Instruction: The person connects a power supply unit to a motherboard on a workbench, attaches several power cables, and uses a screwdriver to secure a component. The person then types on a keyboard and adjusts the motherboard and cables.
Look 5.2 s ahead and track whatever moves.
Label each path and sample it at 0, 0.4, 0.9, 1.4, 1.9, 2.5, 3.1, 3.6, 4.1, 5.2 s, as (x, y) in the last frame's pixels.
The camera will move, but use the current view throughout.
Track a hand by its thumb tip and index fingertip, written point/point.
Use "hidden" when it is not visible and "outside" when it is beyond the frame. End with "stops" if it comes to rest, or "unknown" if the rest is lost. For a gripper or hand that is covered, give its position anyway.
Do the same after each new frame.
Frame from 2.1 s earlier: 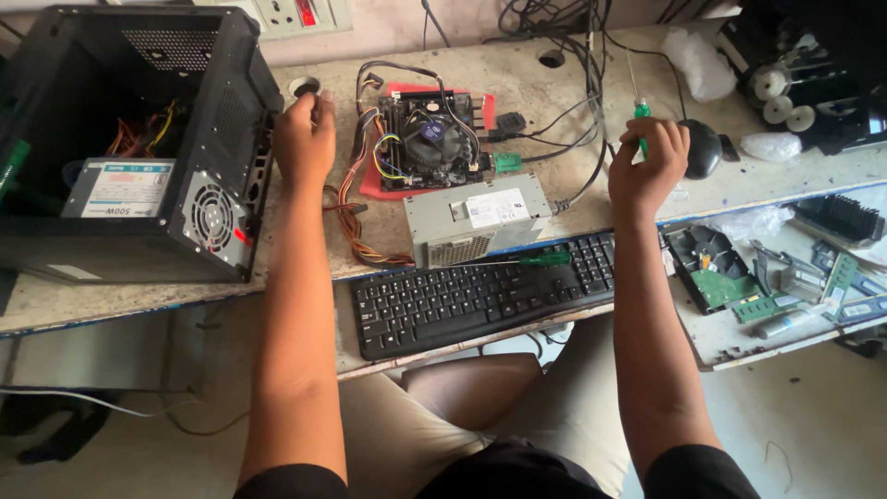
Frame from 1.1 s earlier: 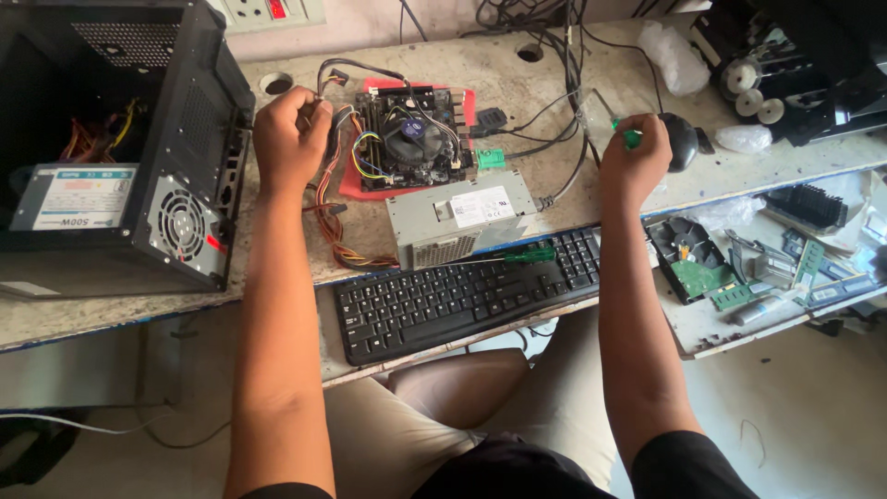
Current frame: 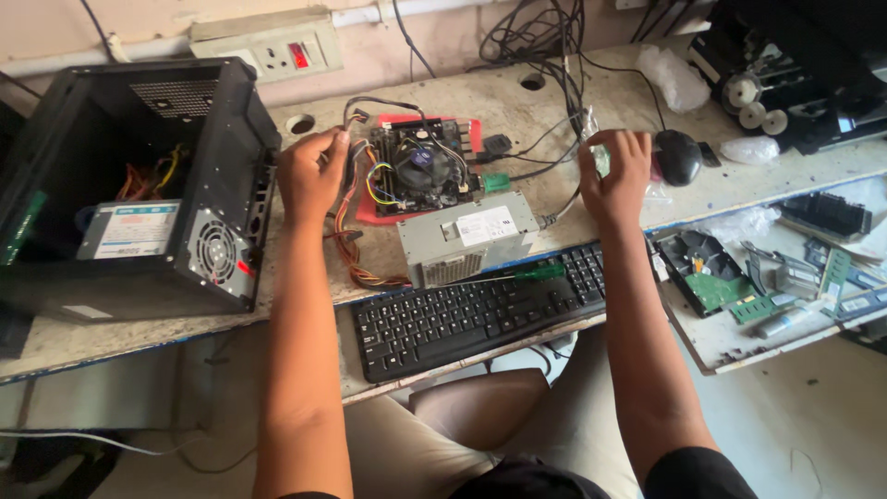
left hand: (344, 135)/(341, 130) (344, 136)/(338, 127) (346, 137)/(337, 119) (347, 138)/(337, 126) (345, 139)/(337, 128) (343, 136)/(338, 130) (317, 129)/(314, 128) (495, 467)/(510, 438) (510, 462)/(502, 451) (499, 452)/(514, 406)
right hand: (583, 150)/(592, 145) (575, 149)/(575, 148) (570, 152)/(573, 152) (569, 152)/(575, 154) (567, 152)/(575, 152) (569, 151)/(574, 153) (579, 147)/(579, 153) stops

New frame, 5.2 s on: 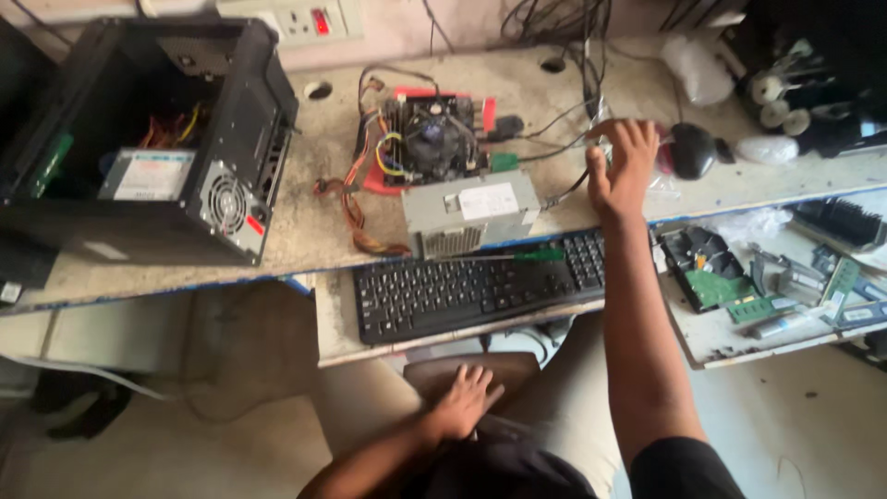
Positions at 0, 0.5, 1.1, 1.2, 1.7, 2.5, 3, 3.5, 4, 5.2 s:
left hand: (485, 426)/(504, 384) (491, 428)/(502, 394) (373, 160)/(369, 155) (331, 110)/(324, 98) (340, 115)/(327, 133) (340, 111)/(329, 134) (340, 112)/(329, 134) (342, 113)/(329, 136) (335, 111)/(325, 127) (222, 55)/(248, 111)
right hand: (585, 146)/(591, 138) (584, 152)/(590, 136) (569, 151)/(584, 136) (572, 146)/(586, 132) (575, 138)/(583, 138) (612, 131)/(617, 114) (601, 126)/(605, 126) (604, 133)/(606, 127) (613, 138)/(616, 129) (617, 148)/(620, 141)

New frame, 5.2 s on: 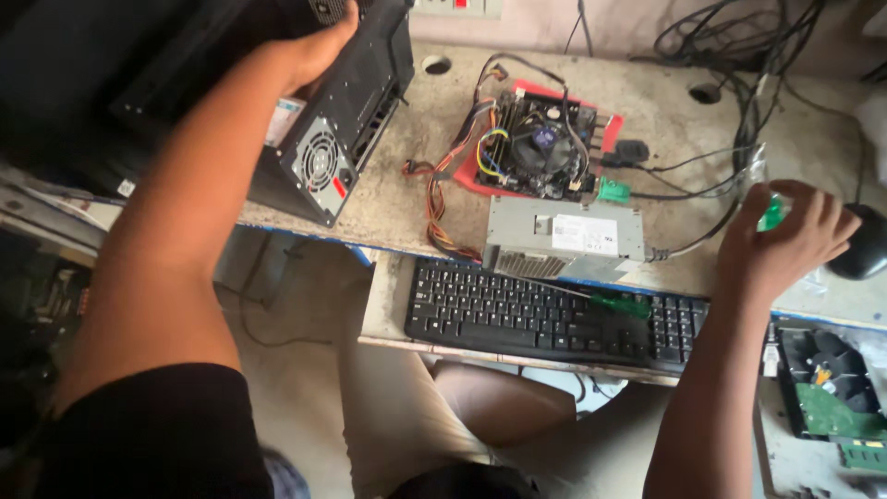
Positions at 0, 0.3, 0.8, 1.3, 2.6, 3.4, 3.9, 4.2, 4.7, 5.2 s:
left hand: (356, 10)/(365, 71) (363, 16)/(368, 65) (382, 44)/(364, 58) (469, 119)/(454, 81) (433, 113)/(422, 126) (432, 112)/(422, 126) (430, 112)/(421, 125) (430, 112)/(422, 125) (421, 109)/(419, 121) (445, 315)/(429, 281)
right hand: (760, 213)/(767, 206) (753, 209)/(765, 199) (758, 195)/(769, 195) (728, 197)/(731, 196) (749, 191)/(745, 188) (773, 178)/(769, 174) (753, 192)/(759, 192) (746, 188)/(751, 196) (756, 187)/(752, 202) (611, 332)/(610, 325)

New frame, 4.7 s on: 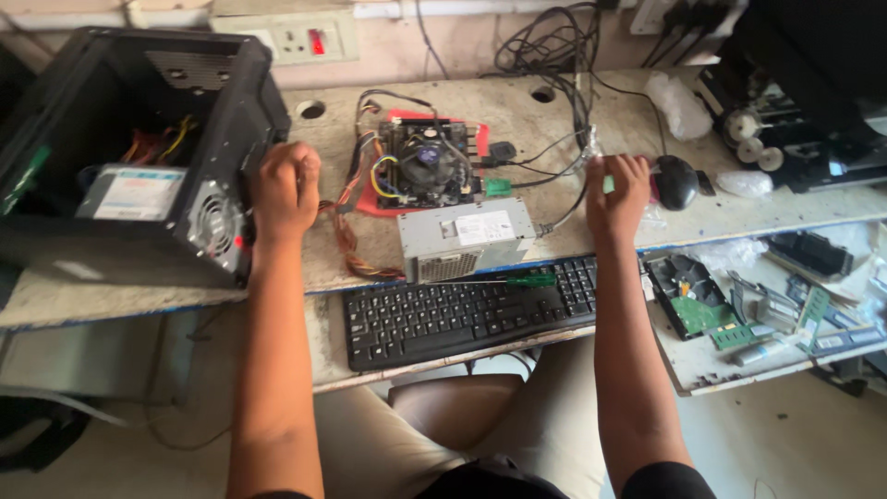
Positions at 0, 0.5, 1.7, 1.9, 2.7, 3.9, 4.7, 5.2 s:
long screwdriver with dark green handle: (511, 281) (511, 281) (572, 274) stops
left hand: (309, 153)/(310, 163) (385, 336)/(361, 309) (396, 352)/(389, 303) (405, 350)/(415, 296) (396, 342)/(404, 292) (397, 352)/(411, 305) (405, 345)/(429, 285) (394, 347)/(408, 297)
right hand: (596, 159)/(597, 171) (529, 303)/(527, 299) (540, 287)/(555, 273) (544, 300)/(547, 295) (503, 325)/(515, 295) (510, 321)/(523, 294) (511, 321)/(531, 293) (511, 322)/(538, 300)

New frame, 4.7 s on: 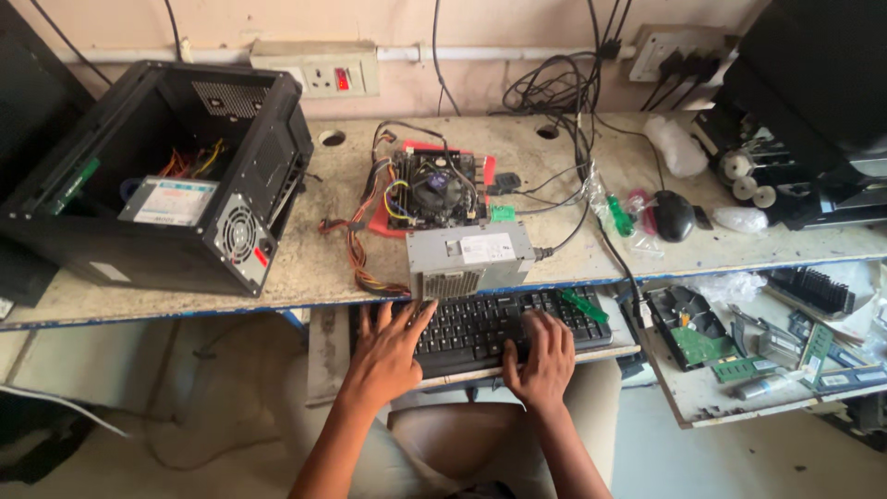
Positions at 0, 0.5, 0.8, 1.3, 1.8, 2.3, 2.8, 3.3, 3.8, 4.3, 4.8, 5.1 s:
left hand: (408, 359)/(433, 301) (397, 360)/(413, 312) (402, 357)/(430, 300) (416, 355)/(415, 322) (415, 354)/(415, 330) (420, 352)/(410, 326) (419, 351)/(413, 338) (419, 350)/(413, 345) (417, 351)/(413, 342) (417, 353)/(412, 344) (415, 351)/(409, 342) (419, 353)/(411, 336)
right hand: (511, 340)/(531, 313) (512, 342)/(537, 320) (511, 341)/(528, 319) (513, 345)/(525, 322) (515, 347)/(532, 319) (486, 363)/(507, 340) (464, 369)/(481, 338) (455, 388)/(474, 338) (437, 392)/(455, 331) (429, 377)/(442, 332) (457, 354)/(467, 330) (454, 362)/(462, 337)

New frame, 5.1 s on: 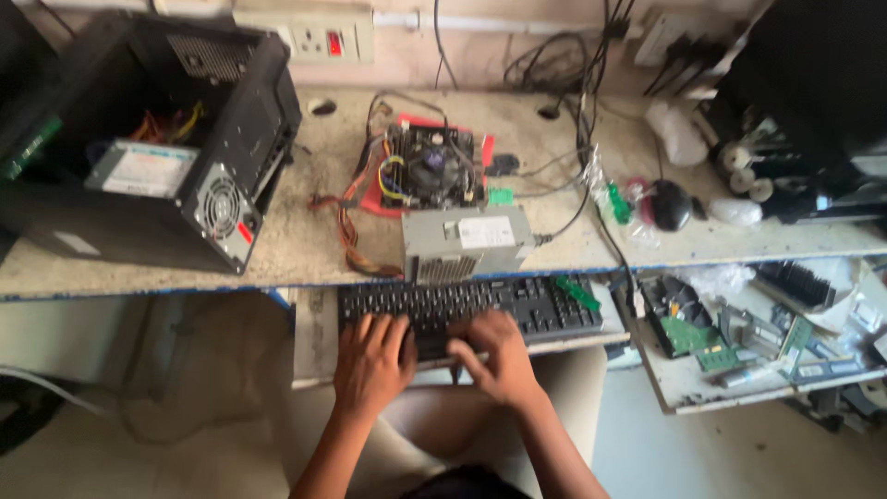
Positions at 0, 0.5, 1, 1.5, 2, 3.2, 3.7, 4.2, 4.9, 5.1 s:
left hand: (411, 337)/(403, 320) (420, 340)/(402, 313) (423, 340)/(404, 311) (424, 339)/(399, 308) (428, 342)/(401, 310) (429, 350)/(404, 308) (429, 341)/(406, 309) (410, 325)/(390, 311) (405, 327)/(384, 315) (400, 326)/(381, 316)
right hand: (447, 348)/(456, 322) (439, 346)/(451, 312) (459, 340)/(463, 328) (445, 345)/(462, 301) (451, 351)/(466, 308) (447, 356)/(471, 296) (457, 336)/(470, 306) (472, 328)/(475, 323) stops

